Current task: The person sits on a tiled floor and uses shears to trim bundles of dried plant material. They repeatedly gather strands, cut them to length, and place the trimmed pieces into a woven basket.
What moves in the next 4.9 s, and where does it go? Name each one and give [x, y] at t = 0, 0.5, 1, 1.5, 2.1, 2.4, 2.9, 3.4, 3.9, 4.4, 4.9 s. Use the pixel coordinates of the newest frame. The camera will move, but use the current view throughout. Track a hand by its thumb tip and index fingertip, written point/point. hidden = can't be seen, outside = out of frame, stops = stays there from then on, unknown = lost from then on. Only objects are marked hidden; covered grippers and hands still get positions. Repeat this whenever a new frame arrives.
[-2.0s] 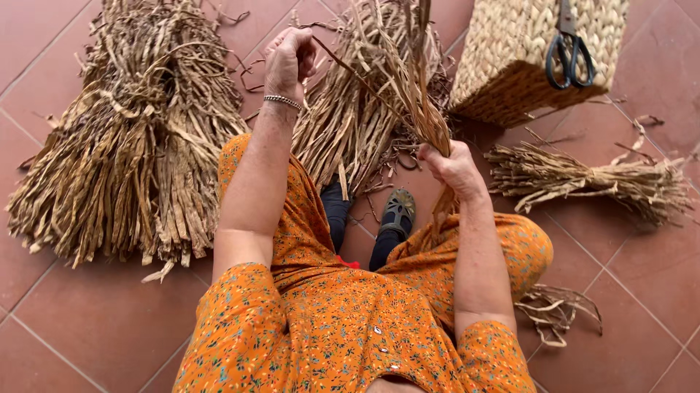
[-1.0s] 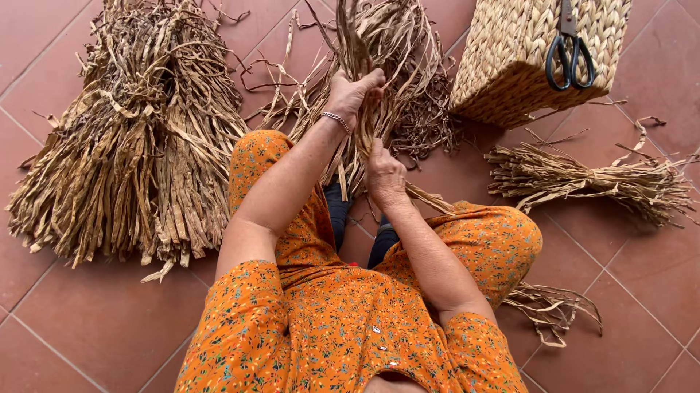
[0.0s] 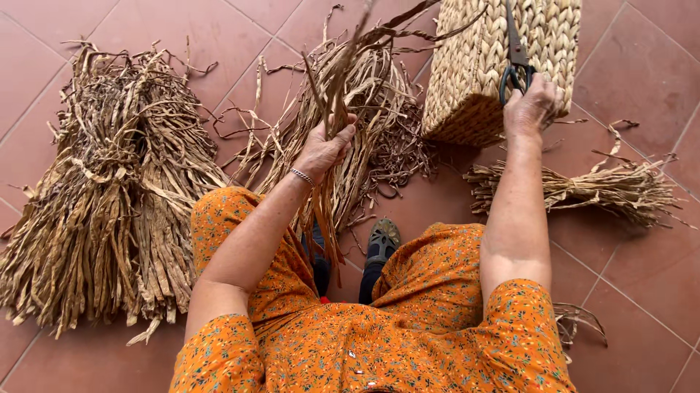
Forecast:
black-handled shears: [516, 60] [528, 78] [349, 239] [349, 229] [372, 214] [387, 193] [377, 183] [379, 170] [365, 177] [383, 170] [363, 176]
thin bunch of dried stalks: [331, 131] [290, 133] [297, 174] [303, 175] [283, 172] [283, 174] [277, 164] [281, 163] [270, 152] [282, 157] [260, 148]
left hand: [351, 128]/[355, 121] [302, 105]/[316, 107] [313, 159]/[320, 156] [325, 169]/[330, 168] [297, 153]/[317, 154] [300, 160]/[320, 161] [293, 149]/[312, 150] [299, 152]/[317, 155] [290, 141]/[305, 142] [304, 146]/[312, 154] [275, 125]/[301, 141]
right hand: [511, 87]/[528, 75] [525, 83]/[516, 79] [371, 231]/[347, 220] [364, 223]/[351, 205] [389, 207]/[364, 190] [402, 188]/[382, 171] [388, 182]/[373, 167] [397, 158]/[371, 156] [369, 185]/[374, 157] [404, 166]/[378, 160] [385, 184]/[368, 159]

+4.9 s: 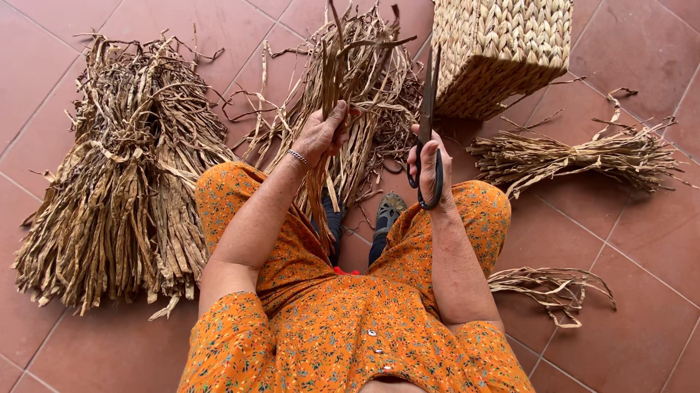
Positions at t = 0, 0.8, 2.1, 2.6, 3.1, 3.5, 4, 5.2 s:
black-handled shears: [427, 133] [418, 128] [477, 113] [373, 164] [412, 134] [378, 157] [366, 154] [367, 149]
thin bunch of dried stalks: [327, 122] [336, 124] [328, 120] [302, 108] [302, 114] [302, 115] [309, 120] [318, 118]
left hand: [342, 102]/[358, 117] [354, 111]/[361, 121] [346, 109]/[354, 128] [314, 84]/[314, 106] [317, 88]/[333, 98] [323, 93]/[318, 104] [334, 102]/[326, 114] [343, 102]/[340, 100]
right hand: [436, 143]/[414, 129] [425, 137]/[402, 133] [488, 118]/[455, 115] [397, 160]/[360, 162] [429, 131]/[394, 136] [380, 162]/[370, 150] [363, 157]/[359, 154] [363, 148]/[360, 145]

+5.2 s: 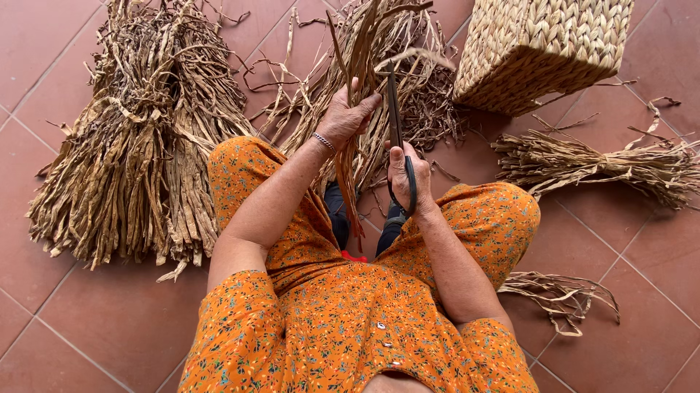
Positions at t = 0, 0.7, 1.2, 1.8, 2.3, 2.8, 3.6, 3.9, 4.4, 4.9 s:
black-handled shears: [397, 147] [514, 76] hidden hidden hidden hidden hidden hidden hidden hidden
thin bunch of dried stalks: [350, 109] [328, 83] [353, 14] [414, 61] [527, 217] [526, 308] [537, 276] [543, 263] [540, 252] [535, 238]
few loose dried stalks: [558, 295] [558, 295] [558, 295] [558, 295] [558, 295] [558, 295] [638, 286] [640, 269] hidden hidden
left hand: [378, 96]/[374, 93] [335, 32]/[340, 39] outside [414, 9]/[413, 34] [484, 143]/[487, 90] [463, 137]/[462, 106] [429, 127]/[431, 100] [421, 125]/[423, 99] [386, 112]/[385, 100] [364, 109]/[352, 95]
right hand: [394, 147]/[389, 142] [490, 87]/[518, 65] unknown

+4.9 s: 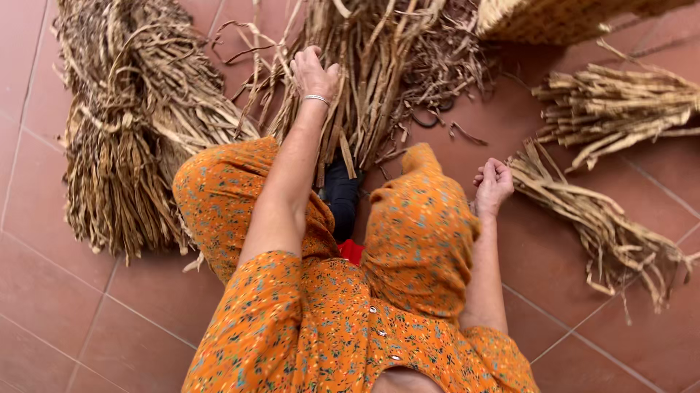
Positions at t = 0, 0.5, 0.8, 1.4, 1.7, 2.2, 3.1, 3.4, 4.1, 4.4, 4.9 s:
thick bunch of dried stalks: hidden hidden [323, 45] [324, 63] [346, 53] [381, 61] [407, 22] outside outside [440, 10] [312, 52]
left hand: [339, 64]/[319, 47] [336, 67]/[316, 49] [318, 49]/[314, 34] [321, 49]/[312, 34] [354, 67]/[343, 44] [371, 54]/[353, 36] [389, 42]/outside [345, 30]/outside [385, 1]/outside [423, 101]/[425, 21] outside
right hand: [492, 157]/[492, 158] [470, 148]/[469, 148] [467, 146]/[466, 144] [415, 105]/[414, 102] [372, 73]/[377, 56] [390, 53]/[389, 57] [390, 25]/[392, 35] outside outside outside [480, 84]/[435, 61]

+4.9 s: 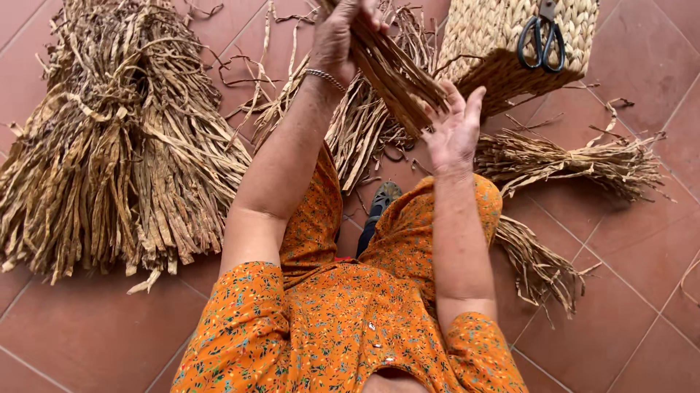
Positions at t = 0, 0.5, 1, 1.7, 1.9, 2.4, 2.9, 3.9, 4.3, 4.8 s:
thick bunch of dried stalks: [372, 55] [372, 40] [381, 41] [375, 41] [376, 43] [385, 46] [437, 62] [477, 110] [471, 81] [403, 63]
left hand: outside/[363, 3] [391, 19]/outside [412, 41]/[408, 20] [399, 66]/[407, 31] [395, 70]/[408, 11] [405, 74]/[401, 6] [424, 137]/[418, 134] [330, 153]/[336, 110] [427, 131]/[423, 53] [404, 78]/[414, 63]
right hand: [481, 89]/[444, 81] [471, 95]/[441, 72] [470, 95]/[441, 68] [425, 98]/[427, 92] [428, 93]/[432, 90] [424, 86]/[430, 85] [445, 87]/[436, 56] [537, 79]/[502, 95] [471, 75]/[441, 91] [455, 72]/[458, 56]

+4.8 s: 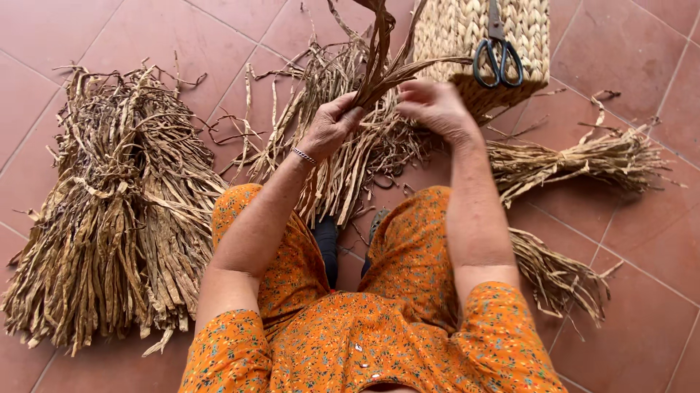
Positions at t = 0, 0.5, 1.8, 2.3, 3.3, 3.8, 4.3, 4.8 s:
black-handled shears: [497, 46] [494, 29] [408, 118] [439, 105] [407, 122] [405, 121] [423, 121] [413, 122]
thick bunch of dried stalks: [359, 100] [341, 85] [326, 98] [333, 99] [334, 103] [335, 104] [325, 111] [303, 120]
left hand: [361, 113]/[369, 98] [348, 81]/[354, 92] [334, 100]/[339, 104] [340, 106]/[343, 103] [339, 105]/[340, 100] [340, 108]/[341, 103] [341, 108]/[336, 105] [315, 102]/[317, 94]
right hand: [407, 100]/[410, 85] [489, 53]/[504, 49] [433, 117]/[390, 109] [442, 113]/[437, 87] [390, 138]/[412, 106] [394, 132]/[415, 106] [410, 128]/[430, 101] [395, 134]/[426, 102]

